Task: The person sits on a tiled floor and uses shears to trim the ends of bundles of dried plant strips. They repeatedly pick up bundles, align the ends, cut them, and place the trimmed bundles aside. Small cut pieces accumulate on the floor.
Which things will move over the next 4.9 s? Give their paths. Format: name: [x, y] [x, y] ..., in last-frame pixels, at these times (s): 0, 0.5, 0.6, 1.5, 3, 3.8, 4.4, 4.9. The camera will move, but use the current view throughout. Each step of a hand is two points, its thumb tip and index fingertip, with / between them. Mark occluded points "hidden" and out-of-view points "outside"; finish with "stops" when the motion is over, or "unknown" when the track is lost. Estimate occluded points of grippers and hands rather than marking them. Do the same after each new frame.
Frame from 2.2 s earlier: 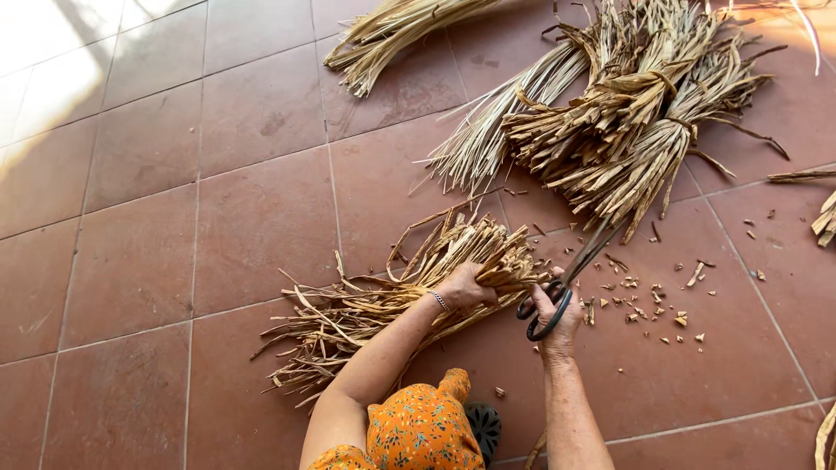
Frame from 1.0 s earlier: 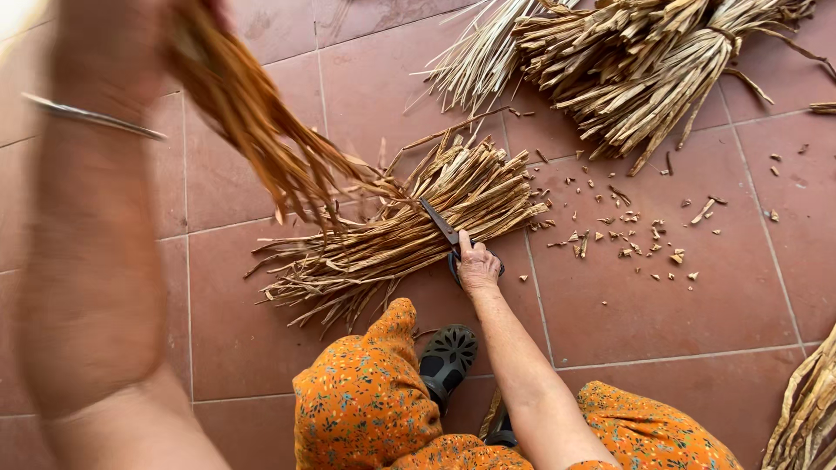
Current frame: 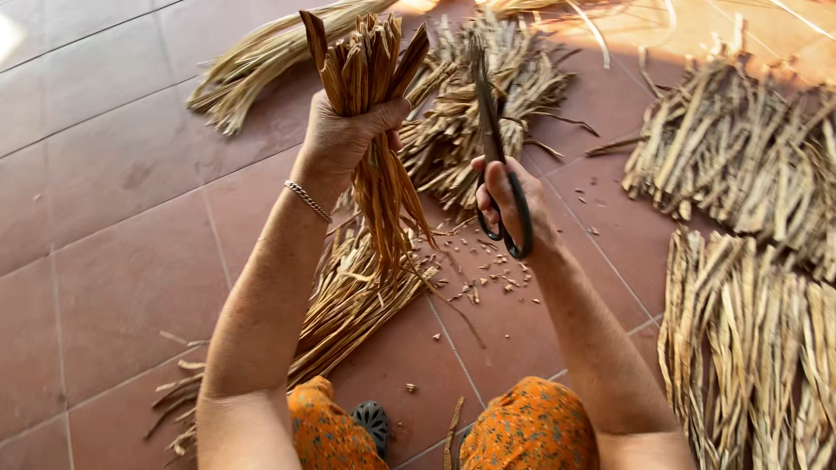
black-handled metal shears: [495, 157] [545, 215] [546, 218] [539, 224] [532, 326] [541, 322] stops
bundle of dried brown plant strips: [374, 157] [467, 207] [471, 213] [475, 220] [485, 146] [472, 185] [512, 272] [516, 277]
left hand: [408, 105]/[402, 99] [497, 182]/[496, 153] [500, 185]/[499, 160] [502, 189]/[501, 178] [527, 94]/[524, 97] [436, 104]/[439, 107] [432, 294]/[450, 311] [500, 284]/[504, 253]
right hand: [495, 166]/[475, 168] [552, 227]/[531, 210] [554, 230]/[534, 213] [543, 237]/[531, 217] [532, 354]/[544, 331] [529, 270]/[530, 254] [540, 254]/[544, 262] [533, 267]/[536, 272]

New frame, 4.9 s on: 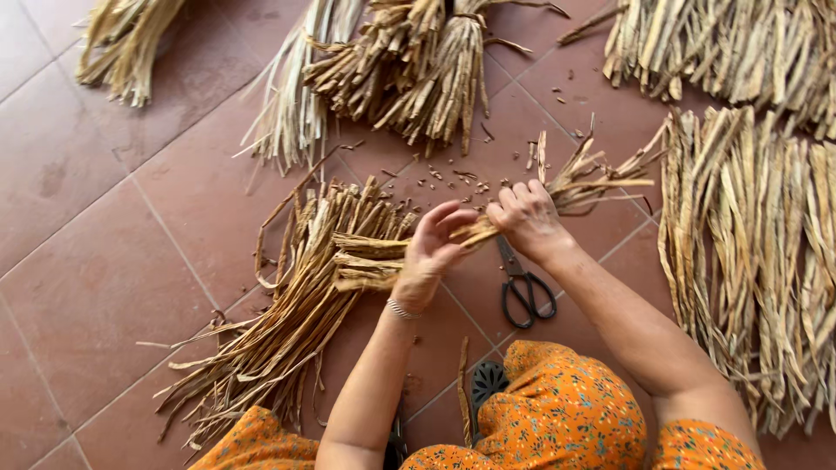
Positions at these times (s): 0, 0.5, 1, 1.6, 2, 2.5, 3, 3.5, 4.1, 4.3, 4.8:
black-handled metal shears: [515, 270] [515, 270] [515, 270] [503, 279] [559, 271] [549, 253] [538, 272] [529, 277] [526, 272] [526, 269] [561, 269]
bundle of dried brown plant strips: [481, 230] [481, 254] [437, 249] [430, 248] [431, 245] [446, 265] [443, 267] [451, 268] [451, 270] [451, 270] [431, 259]
left hand: [458, 251]/[462, 207] [505, 278]/[481, 204] [453, 231]/[454, 248] [442, 235]/[439, 245] [441, 233]/[439, 249] [464, 262]/[464, 258] [453, 252]/[449, 273] [468, 264]/[466, 244] [463, 261]/[465, 245] [462, 262]/[464, 244] [450, 252]/[446, 241]
right hand: [500, 210]/[504, 216] [501, 230]/[508, 233] [591, 218]/[624, 188] [506, 308]/[519, 290] [558, 297]/[536, 268] [535, 273]/[535, 240] [538, 306]/[526, 268] [535, 298]/[513, 267] [535, 290]/[501, 268] [528, 286]/[503, 271] [555, 297]/[536, 260]

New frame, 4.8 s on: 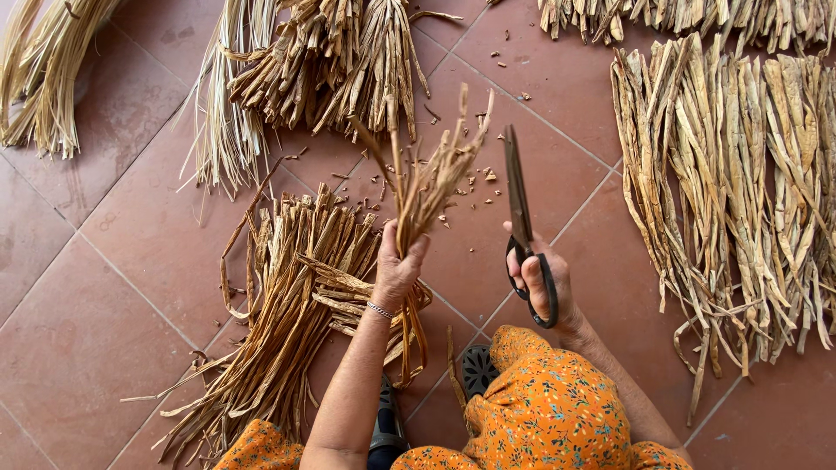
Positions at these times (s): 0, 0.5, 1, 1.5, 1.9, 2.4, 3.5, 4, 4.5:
black-handled metal shears: [522, 236] [489, 260] [497, 251] [491, 248] [484, 267] [475, 264] [497, 262] [488, 259] [484, 258]
left hand: [421, 237]/[417, 226] [413, 233]/[415, 237] [418, 237]/[421, 241] [425, 244]/[423, 244] [420, 241]/[409, 232] [405, 232]/[415, 236] [397, 229]/[408, 238] [397, 228]/[408, 241] [402, 232]/[413, 244]
right hand: [531, 262]/[510, 225] [504, 278]/[484, 248] [500, 277]/[494, 237] [487, 264]/[484, 244] [488, 283]/[478, 261] [471, 304]/[484, 249] [505, 286]/[502, 250] [493, 281]/[490, 245] [494, 272]/[478, 251]

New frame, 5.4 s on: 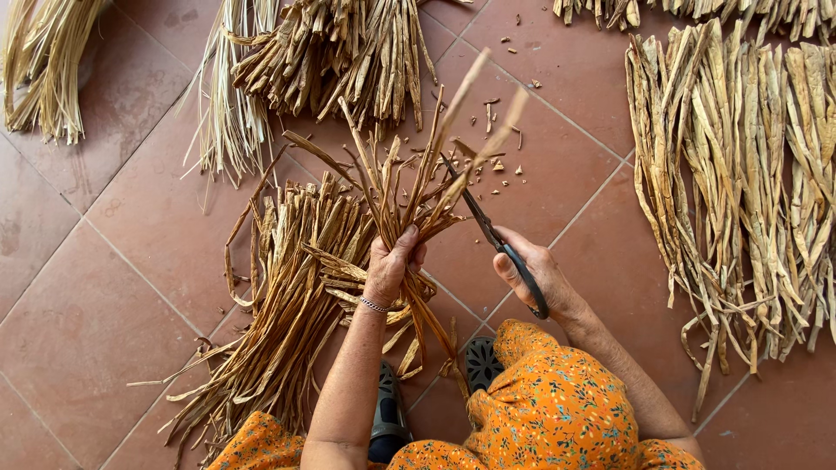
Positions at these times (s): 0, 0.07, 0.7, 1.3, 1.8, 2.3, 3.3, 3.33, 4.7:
black-handled metal shears: [492, 236] [493, 234] [499, 241] [496, 233] [510, 219] [505, 218] [476, 263] [476, 263] [478, 254]
bundle of dried brown plant strips: [397, 245] [397, 245] [386, 239] [390, 242] [386, 242] [389, 244] [372, 237] [372, 237] [395, 249]
left hand: [414, 228]/[418, 245] [414, 227]/[419, 246] [392, 218]/[399, 231] [403, 222]/[410, 238] [402, 223]/[403, 229] [409, 227]/[408, 238] [380, 217]/[386, 224] [382, 217]/[388, 224] [415, 229]/[413, 243]
right hand: [498, 259]/[494, 229] [497, 255]/[494, 230] [514, 263]/[493, 232] [501, 239]/[485, 252] [501, 255]/[515, 210] [488, 254]/[515, 204] [493, 297]/[476, 256] [491, 296]/[476, 254] [465, 278]/[481, 234]

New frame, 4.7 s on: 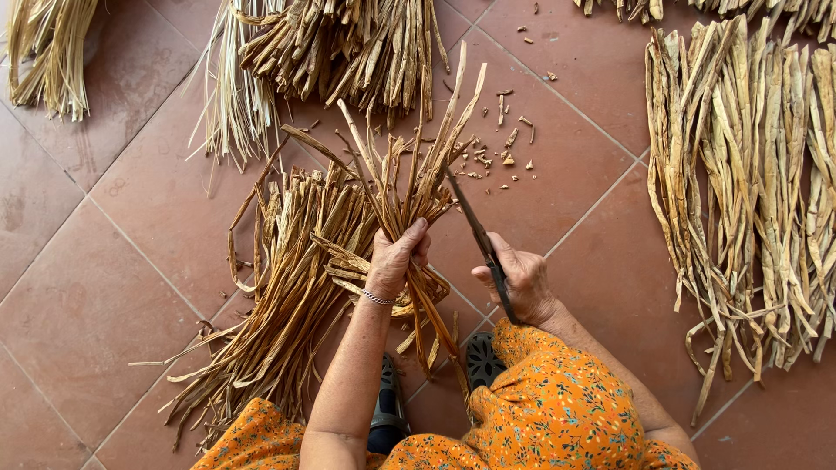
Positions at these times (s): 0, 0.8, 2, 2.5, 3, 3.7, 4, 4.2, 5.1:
black-handled metal shears: [486, 248] [508, 240] [502, 233] [489, 224] [521, 217] [469, 222] [478, 274] stops
bundle of dried brown plant strips: [401, 239] [398, 240] [420, 241] [427, 243] [380, 228] [352, 212] [425, 217] [474, 211] [682, 192]
left hand: [422, 220]/[419, 234] [414, 218]/[416, 229] [445, 228]/[445, 223] [453, 230]/[447, 217] [407, 213]/[404, 211] [388, 193]/[391, 194] [464, 219]/[473, 191] [505, 221]/[503, 190] [473, 236]/[463, 200]
right hand: [471, 271]/[489, 228] [509, 264]/[506, 228] [510, 252]/[486, 237] [478, 260]/[495, 214] [504, 236]/[523, 216] [455, 267]/[458, 231] [430, 279]/[447, 210] [448, 244]/[455, 215] [680, 175]/[677, 170]

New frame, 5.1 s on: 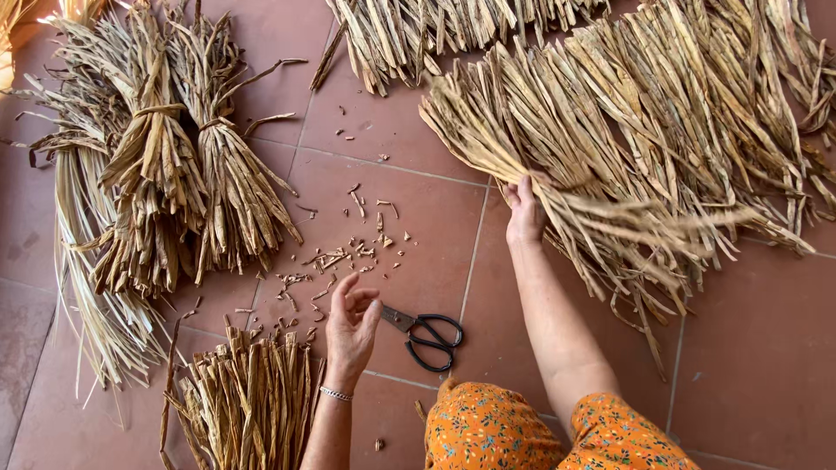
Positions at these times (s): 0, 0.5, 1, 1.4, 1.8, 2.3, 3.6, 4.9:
black-handled metal shears: [408, 324] [408, 324] [411, 302] [430, 301] [431, 302] [425, 308] [388, 337] [388, 337]
bundle of dried brown plant strips: [536, 187] [511, 195] hidden hidden hidden hidden hidden hidden
bundle of dried brown plant strips: hidden hidden hidden hidden [289, 416] [309, 407] [265, 426] [355, 389]
left hand: [377, 302]/[357, 274] [401, 315]/[393, 297] [368, 334]/[350, 317] [326, 385]/[255, 383] [316, 384]/[273, 384] [337, 381]/[297, 375] [280, 385]/[265, 372] [326, 387]/[253, 364]
right hand: [527, 174]/[524, 171] [520, 191]/[514, 187] [424, 335]/[417, 316] [455, 329]/[448, 304] [442, 327]/[446, 293] [435, 331]/[435, 307] [341, 374]/[319, 334] [326, 295]/[321, 318]

